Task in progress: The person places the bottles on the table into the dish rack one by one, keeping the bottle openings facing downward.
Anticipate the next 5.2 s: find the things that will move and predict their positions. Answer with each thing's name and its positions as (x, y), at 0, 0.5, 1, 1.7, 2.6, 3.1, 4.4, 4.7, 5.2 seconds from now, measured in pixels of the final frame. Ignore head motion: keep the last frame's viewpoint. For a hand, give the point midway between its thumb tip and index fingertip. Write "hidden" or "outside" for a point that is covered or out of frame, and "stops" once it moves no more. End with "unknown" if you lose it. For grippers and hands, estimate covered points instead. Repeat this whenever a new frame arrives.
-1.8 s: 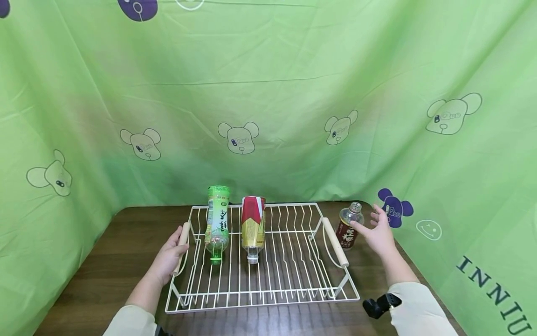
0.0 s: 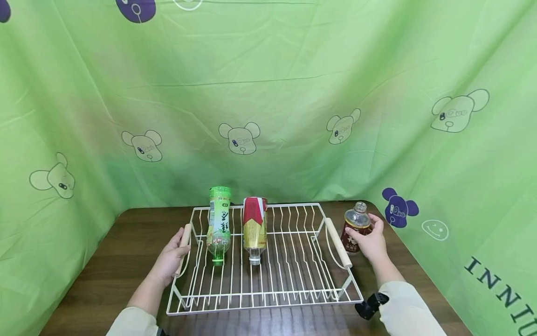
clear plastic bottle with dark red label: (355, 228) (357, 223) (356, 212) (336, 206) (307, 221) (294, 230) (270, 247) (269, 247) (264, 246)
left hand: (201, 237) (201, 237) (201, 237) (200, 237) (205, 231) (226, 223) (273, 243) (272, 245) (268, 243)
right hand: (374, 222) (376, 213) (377, 202) (353, 195) (315, 210) (299, 220) (273, 243) (272, 245) (275, 239)

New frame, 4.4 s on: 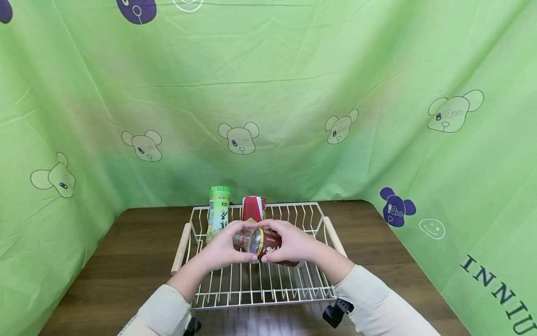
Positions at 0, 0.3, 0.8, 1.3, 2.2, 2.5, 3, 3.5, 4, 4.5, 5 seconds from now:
clear plastic bottle with dark red label: (268, 245) (268, 246) (263, 244) (253, 233) (249, 218) (251, 217) (260, 219) (263, 220) (267, 221) (279, 216) (288, 219)
left hand: (272, 241) (271, 243) (267, 242) (251, 233) (243, 225) (248, 228) (260, 235) (268, 238) (270, 239) (249, 229) (204, 225)
right hand: (272, 242) (271, 244) (274, 238) (292, 225) (291, 224) (293, 219) (292, 214) (291, 212) (292, 212) (303, 205) (310, 205)

